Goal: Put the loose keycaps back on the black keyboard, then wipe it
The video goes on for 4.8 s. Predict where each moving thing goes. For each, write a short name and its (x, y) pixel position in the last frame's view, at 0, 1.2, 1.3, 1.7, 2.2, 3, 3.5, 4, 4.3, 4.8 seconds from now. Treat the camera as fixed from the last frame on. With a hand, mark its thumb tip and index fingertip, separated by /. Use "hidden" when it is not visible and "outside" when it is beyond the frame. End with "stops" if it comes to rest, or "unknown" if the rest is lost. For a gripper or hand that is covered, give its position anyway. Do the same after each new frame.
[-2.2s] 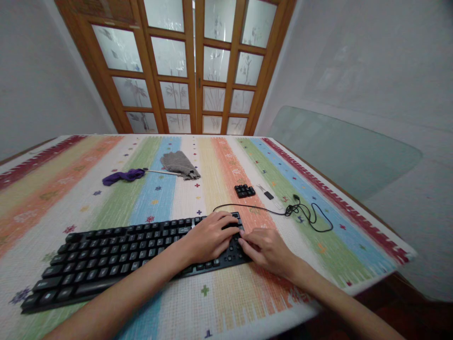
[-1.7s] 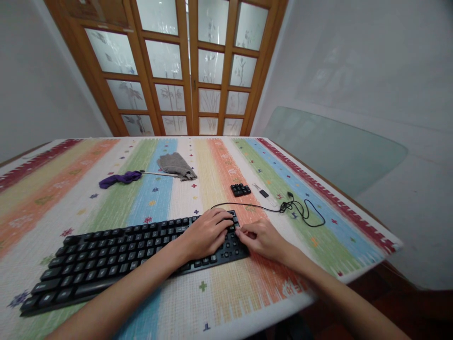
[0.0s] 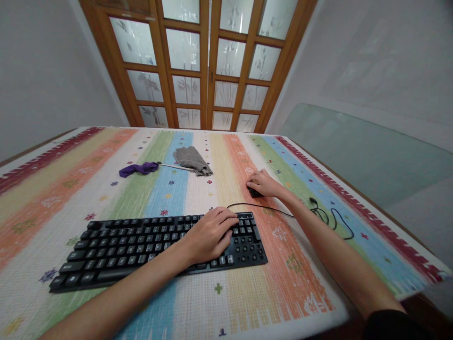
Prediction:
black keycap: (250, 184) (239, 223) (237, 230) (236, 234) stops
left hand: (232, 233)/(242, 225) (235, 235)/(239, 228) (235, 234)/(238, 230) (232, 234)/(237, 235) (232, 235)/(238, 237) (230, 232)/(236, 232) (231, 236)/(236, 240) (233, 241)/(236, 244) stops
right hand: (246, 184)/(247, 188) (243, 224)/(242, 226) (241, 234)/(240, 235) (238, 244)/(237, 247) (241, 243)/(237, 240) (240, 242)/(236, 238) (240, 242)/(240, 247) (236, 248)/(241, 252) (232, 253)/(237, 254) (235, 255)/(239, 251)

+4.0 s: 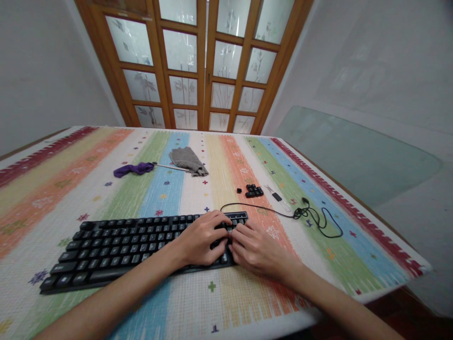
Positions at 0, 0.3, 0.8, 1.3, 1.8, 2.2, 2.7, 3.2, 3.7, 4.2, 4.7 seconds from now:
black keycap: (239, 191) (239, 191) (239, 191) (239, 191) (238, 188) (238, 190) (245, 217) (246, 233) (239, 237) (234, 244) (235, 246)
left hand: (226, 239)/(230, 243) (226, 238)/(229, 243) (227, 241)/(230, 242) (230, 239)/(230, 236) (231, 242)/(230, 236) (230, 242)/(230, 236) (229, 241)/(231, 235) (229, 240)/(232, 235) (230, 244)/(235, 240) (231, 247)/(234, 245) (231, 251)/(236, 249)
right hand: (230, 247)/(235, 251) (226, 251)/(231, 253) (229, 254)/(233, 250) (241, 194)/(239, 194) (239, 190)/(236, 188) (239, 191)/(234, 191) (245, 225)/(238, 213) (242, 246)/(242, 231) (229, 250)/(238, 239) (235, 249)/(234, 244) (238, 250)/(236, 249)

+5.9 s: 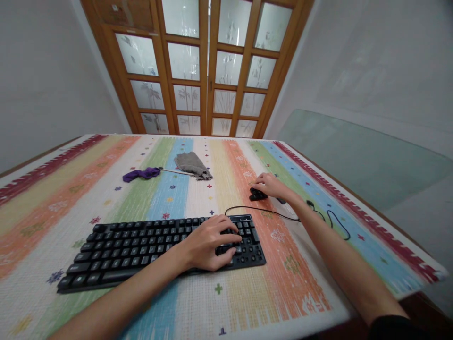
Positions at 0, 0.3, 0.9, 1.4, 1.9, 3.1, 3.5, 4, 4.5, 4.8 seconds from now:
black keycap: (255, 187) (254, 187) (248, 202) (243, 236) stops
right hand: (251, 185)/(253, 190) (250, 187)/(252, 193) (246, 202)/(248, 204) (244, 241)/(245, 242) (245, 242)/(244, 245) (246, 243)/(246, 245) (246, 244)/(243, 246) (247, 243)/(242, 243) (248, 243)/(243, 243) (249, 243)/(245, 247)

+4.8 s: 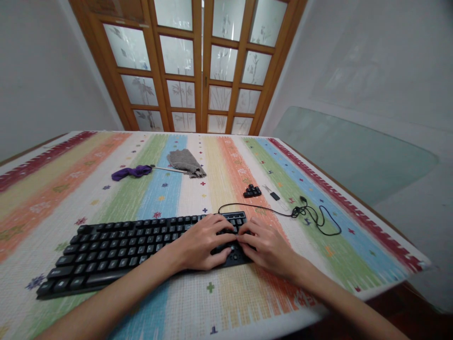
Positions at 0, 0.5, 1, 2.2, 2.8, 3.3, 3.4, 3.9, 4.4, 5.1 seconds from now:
black keycap: hidden hidden hidden (250, 185) (245, 205) (240, 234) (240, 234) (242, 234) (245, 231) (246, 231)
left hand: (230, 249)/(238, 243) (231, 248)/(237, 241) (232, 248)/(237, 243) (232, 249)/(241, 243) (230, 242)/(234, 243) (237, 243)/(239, 241) (236, 242)/(238, 241) (235, 246)/(243, 241) stops
right hand: (242, 240)/(238, 244) (241, 241)/(240, 247) (238, 245)/(237, 250) (249, 184)/(248, 187) (245, 201)/(243, 204) (244, 238)/(241, 240) (244, 240)/(241, 241) (246, 241)/(245, 241) stops

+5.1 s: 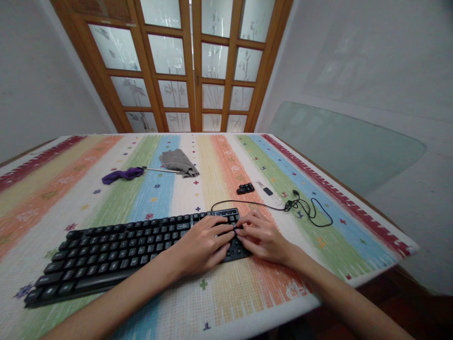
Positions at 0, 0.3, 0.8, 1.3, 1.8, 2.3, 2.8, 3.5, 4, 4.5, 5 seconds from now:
black keycap: hidden hidden hidden hidden hidden (243, 185) (239, 190) (229, 238) stops
left hand: (229, 246)/(238, 238) (234, 250)/(240, 237) (237, 255)/(241, 237) (239, 259)/(239, 239) (222, 255)/(229, 239) (220, 255)/(227, 237) (220, 250)/(225, 234) (224, 251)/(231, 239) (221, 249)/(227, 241) (220, 248)/(227, 241) (226, 252)/(234, 246)
right hand: (240, 236)/(239, 240) (240, 238)/(241, 243) (239, 237)/(243, 242) (239, 236)/(243, 241) (245, 186)/(243, 189) (237, 187)/(241, 190) (235, 188)/(237, 191) (230, 247)/(228, 244) (231, 246)/(228, 244) (231, 245)/(227, 243) (232, 244)/(231, 247)

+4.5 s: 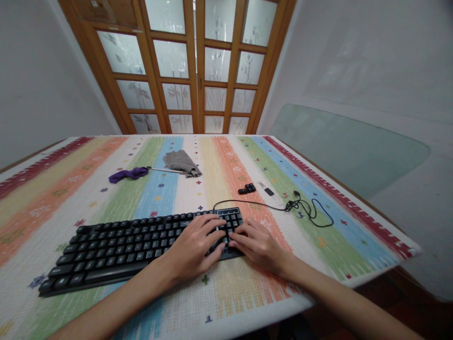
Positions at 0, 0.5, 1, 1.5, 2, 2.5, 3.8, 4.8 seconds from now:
black keycap: hidden hidden hidden hidden hidden (248, 186) (237, 236) (239, 237)
left hand: (222, 245)/(228, 238) (228, 248)/(236, 244) (229, 251)/(235, 242) (230, 257)/(234, 246) (222, 254)/(228, 244) (219, 253)/(227, 243) (230, 252)/(237, 245) (234, 252)/(242, 243)
right hand: (233, 242)/(228, 240) (234, 242)/(232, 245) (234, 249)/(236, 251) (232, 251)/(237, 252) (250, 185)/(248, 187) (245, 183)/(246, 188) (240, 237)/(237, 237) (243, 248)/(237, 244)

